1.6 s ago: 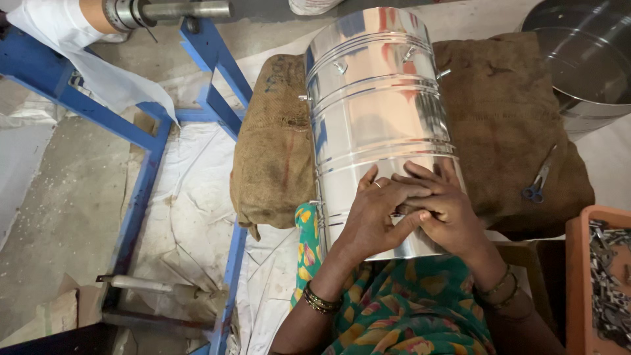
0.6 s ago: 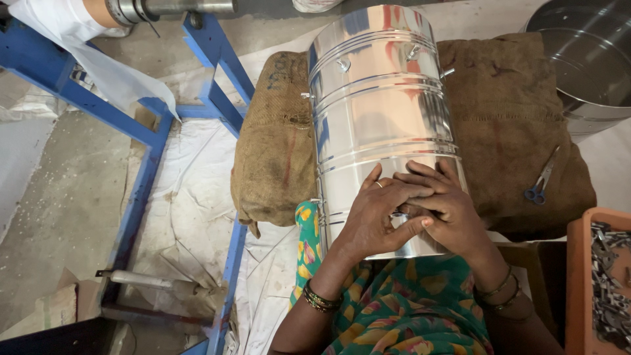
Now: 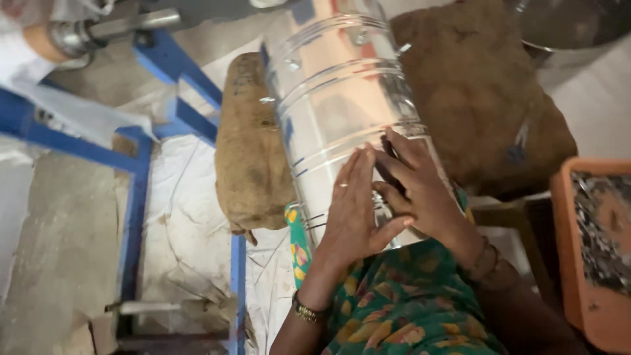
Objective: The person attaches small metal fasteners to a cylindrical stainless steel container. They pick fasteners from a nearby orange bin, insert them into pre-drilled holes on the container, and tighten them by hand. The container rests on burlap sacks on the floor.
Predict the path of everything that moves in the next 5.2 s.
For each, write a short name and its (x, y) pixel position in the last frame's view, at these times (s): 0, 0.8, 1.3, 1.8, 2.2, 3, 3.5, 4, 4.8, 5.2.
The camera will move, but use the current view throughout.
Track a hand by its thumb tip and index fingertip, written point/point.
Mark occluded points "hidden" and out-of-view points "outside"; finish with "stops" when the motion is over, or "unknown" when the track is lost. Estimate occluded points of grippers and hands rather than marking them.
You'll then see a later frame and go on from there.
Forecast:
stainless steel cylindrical container: (353, 123) (377, 110) (386, 112) (380, 109) (381, 109) (379, 113) (376, 118) (374, 116) (375, 117) (370, 125)
left hand: (415, 220)/(369, 149) (369, 249)/(385, 207) (370, 238)/(374, 197) (366, 233)/(371, 197) (371, 232)/(372, 197) (369, 233)/(368, 199) (363, 232)/(368, 199) (362, 243)/(366, 201) (367, 238)/(367, 202) (356, 232)/(370, 199)
right hand: (381, 186)/(375, 149) (382, 189)/(389, 148) (491, 201)/(489, 183) outside (621, 215)/(630, 214) (622, 210)/outside (597, 219)/(611, 219) outside outside (595, 220)/(601, 224)

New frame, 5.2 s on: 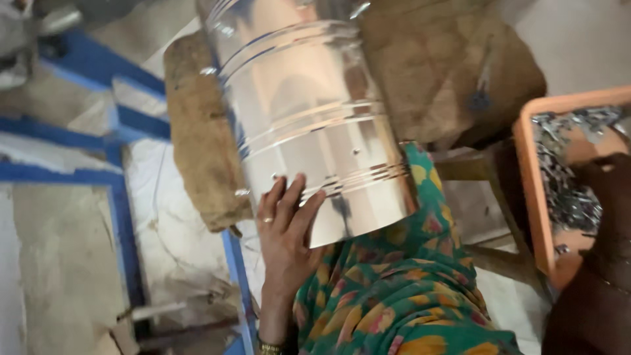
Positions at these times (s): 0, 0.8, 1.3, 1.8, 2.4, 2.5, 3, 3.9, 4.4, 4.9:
stainless steel cylindrical container: (308, 110) (273, 122) (257, 121) (250, 133) (250, 133) (250, 133) (250, 133) (250, 133) (252, 134) (262, 130)
small metal stud fastener: hidden hidden (290, 191) (279, 208) (269, 192) (265, 188) (279, 190) (245, 201) (232, 197) (243, 180)
round metal washer: hidden hidden hidden hidden (315, 174) (308, 170) (281, 181) (250, 196) (241, 193) (249, 183)
left hand: (318, 226)/(322, 192) (337, 250)/(325, 213) (298, 201)/(285, 183) (285, 212)/(269, 192) (270, 197)/(269, 184) (258, 195)/(262, 184) (282, 201)/(272, 187) (254, 205)/(238, 198) (240, 197)/(231, 197) (247, 176)/(240, 176)

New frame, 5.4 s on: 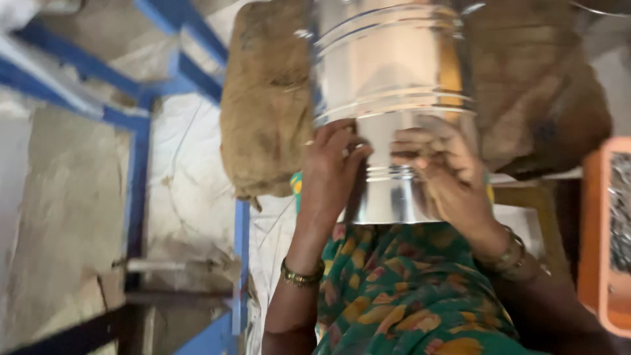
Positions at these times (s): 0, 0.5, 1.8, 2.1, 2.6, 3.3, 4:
stainless steel cylindrical container: (392, 94) (396, 86) (411, 69) (415, 63) (416, 63) (410, 73) (372, 79)
small metal stud fastener: (347, 151) (369, 156) (427, 141) (421, 133) (403, 132) (397, 131) (390, 129)
left hand: (365, 149)/(360, 142) (377, 155)/(371, 148) (426, 148)/(426, 138) (426, 139)/(422, 127) (413, 137)/(406, 128) (396, 124)/(393, 106) (396, 133)/(388, 122)
right hand: (421, 156)/(417, 120) (403, 230)/(416, 169) (462, 179)/(469, 150) (462, 172)/(472, 142) (531, 205)/(531, 172) outside (397, 200)/(393, 188)

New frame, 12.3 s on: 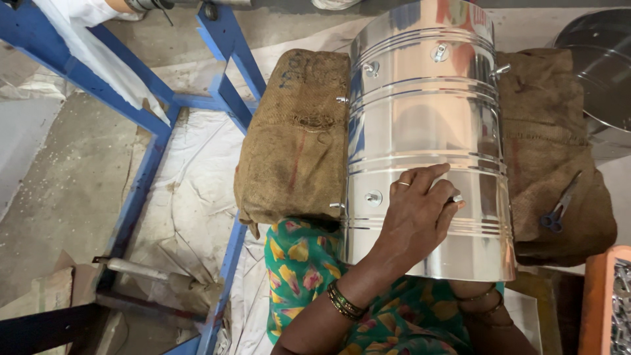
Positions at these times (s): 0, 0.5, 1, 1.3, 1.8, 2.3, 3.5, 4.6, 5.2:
stainless steel cylindrical container: (426, 143) (429, 138) (430, 140) (427, 137) (421, 136) (406, 133) (414, 150) (440, 148) (449, 138)
small metal stud fastener: (456, 198) (456, 194) (453, 196) (449, 196) (424, 186) (367, 186) (337, 205) (395, 198) (395, 198)
left hand: (458, 205)/(453, 193) (455, 200)/(455, 191) (449, 201)/(449, 190) (444, 201)/(443, 190) (421, 193)/(423, 181) (368, 189)/(367, 181) (334, 205)/(331, 186) (431, 231)/(431, 198) (420, 224)/(428, 217)

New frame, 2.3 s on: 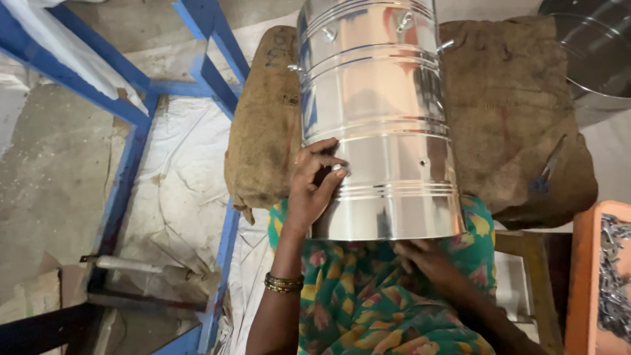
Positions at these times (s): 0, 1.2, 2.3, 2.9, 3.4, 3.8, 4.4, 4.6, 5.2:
stainless steel cylindrical container: (377, 110) (390, 128) (413, 124) (422, 113) (422, 113) (422, 112) (417, 113) (420, 115) (413, 114)
small metal stud fastener: (337, 168) (315, 190) (366, 178) stops
left hand: (342, 171)/(341, 163) (314, 190)/(310, 171) (407, 209)/(405, 175) (397, 203)/(404, 195) (397, 203)/(403, 194) (397, 201)/(404, 192) (392, 202)/(397, 194) (393, 202)/(398, 194) (385, 202)/(391, 194)
right hand: (402, 244)/(400, 253) (471, 224)/(481, 191) (460, 261)/(478, 213) outside (617, 274)/(621, 272) outside/(630, 274) outside/(628, 267) outside (617, 253)/(619, 251)

